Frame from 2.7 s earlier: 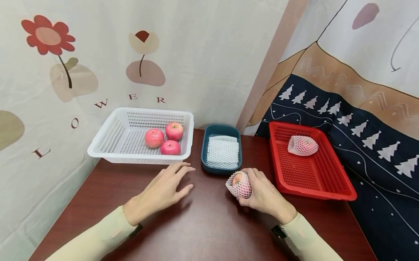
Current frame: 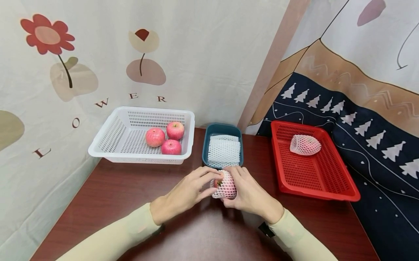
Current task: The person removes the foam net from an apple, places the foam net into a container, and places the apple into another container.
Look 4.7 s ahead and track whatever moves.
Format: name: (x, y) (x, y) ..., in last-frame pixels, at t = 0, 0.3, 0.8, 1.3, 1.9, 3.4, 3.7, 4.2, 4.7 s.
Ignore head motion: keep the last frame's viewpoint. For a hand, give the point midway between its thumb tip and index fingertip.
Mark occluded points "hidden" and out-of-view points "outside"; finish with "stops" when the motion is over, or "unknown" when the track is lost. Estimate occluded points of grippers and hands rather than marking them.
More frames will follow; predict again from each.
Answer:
red apple: (225, 184) (224, 184) (222, 183) (223, 181) (221, 180) (215, 177) (214, 176) (212, 174) (210, 172)
white foam net: (225, 185) (225, 185) (224, 184) (226, 182) (224, 181) (223, 179) (223, 178) (222, 175) (226, 172)
left hand: (214, 185) (214, 185) (213, 184) (214, 182) (213, 180) (211, 178) (210, 177) (207, 175) (206, 172)
right hand: (216, 186) (217, 185) (216, 182) (217, 179) (216, 179) (215, 179) (217, 178) (222, 174) (228, 174)

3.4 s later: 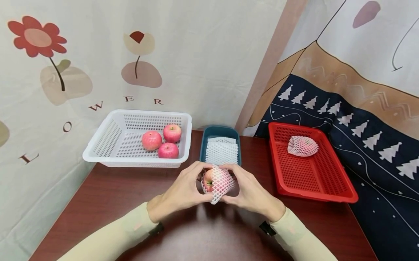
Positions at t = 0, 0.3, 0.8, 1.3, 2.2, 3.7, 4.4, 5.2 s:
red apple: (213, 181) (212, 180) (209, 178) (208, 176) (200, 172) (193, 170) (189, 168) (182, 161)
white foam net: (221, 183) (221, 181) (221, 179) (224, 176) (229, 147) (217, 140) (220, 137) (225, 135)
left hand: (208, 182) (207, 181) (205, 179) (204, 176) (196, 172) (189, 171) (185, 169) (177, 160)
right hand: (213, 183) (215, 182) (220, 177) (226, 178) (234, 148) (216, 145) (219, 146) (218, 155)

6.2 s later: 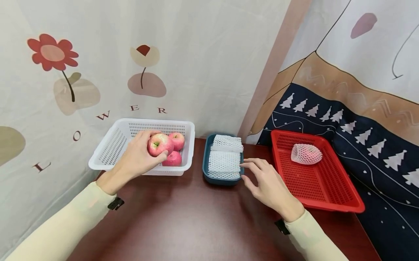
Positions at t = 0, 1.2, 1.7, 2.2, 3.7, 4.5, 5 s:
red apple: (160, 145) (142, 134) (138, 136) (138, 140) (136, 146) stops
left hand: (157, 144) (136, 134) (132, 135) (131, 142) (142, 145) (157, 154) (163, 158)
right hand: (236, 173) (257, 169) (265, 166) (276, 161) (291, 151) (296, 147) (297, 146)

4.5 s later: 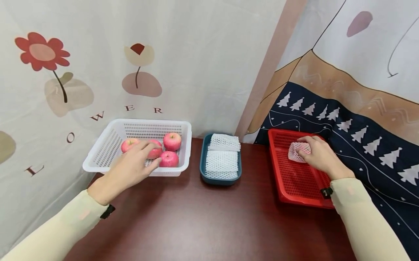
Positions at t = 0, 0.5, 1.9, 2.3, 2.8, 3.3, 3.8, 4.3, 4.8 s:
red apple: (303, 151) (303, 151) (302, 151) (302, 152) (302, 158) (303, 161) (297, 158) (297, 159) (295, 161)
white foam net: (299, 152) (299, 152) (298, 152) (297, 153) (298, 158) (298, 161) (291, 158) (292, 160) (289, 162)
left hand: (154, 155) (160, 159) (184, 173) (189, 175) (195, 179) (199, 181) (205, 182) (206, 184) (208, 186)
right hand: (293, 145) (294, 145) (296, 149) (298, 151) (301, 158) (299, 161) (291, 156) (290, 156) (288, 159)

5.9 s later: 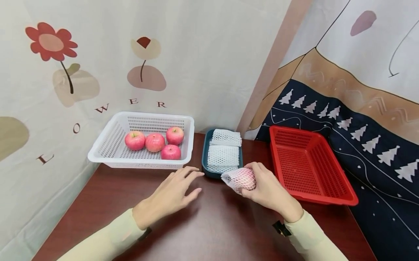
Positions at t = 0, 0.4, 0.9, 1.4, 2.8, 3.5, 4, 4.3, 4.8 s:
red apple: (246, 179) (236, 189) (231, 194) (232, 193) (224, 190) (214, 189) (208, 185) (206, 184) (204, 182)
white foam net: (239, 180) (229, 189) (224, 194) (225, 194) (219, 189) (218, 189) (217, 185) stops
left hand: (196, 182) (192, 182) (191, 183) (192, 184) (207, 190) (207, 193) (205, 187) stops
right hand: (238, 180) (227, 189) (223, 194) (223, 192) (215, 186) (213, 185) (215, 186) (218, 185) (223, 185)

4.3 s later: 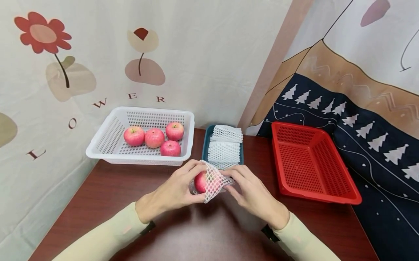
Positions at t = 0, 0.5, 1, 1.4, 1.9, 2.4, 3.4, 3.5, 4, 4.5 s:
red apple: (206, 181) (203, 180) (200, 175) (197, 172) (195, 172) (193, 175) (191, 173) (189, 172) (186, 166) (183, 164)
white foam net: (215, 181) (216, 181) (224, 179) (225, 173) (231, 155) (225, 147) (223, 155) stops
left hand: (203, 183) (202, 182) (198, 177) (195, 176) (193, 175) (192, 177) (189, 174) (188, 173) (182, 167) (180, 165)
right hand: (217, 183) (223, 183) (231, 175) (234, 167) (239, 152) (234, 142) (220, 166) (221, 166) (227, 163) (228, 165)

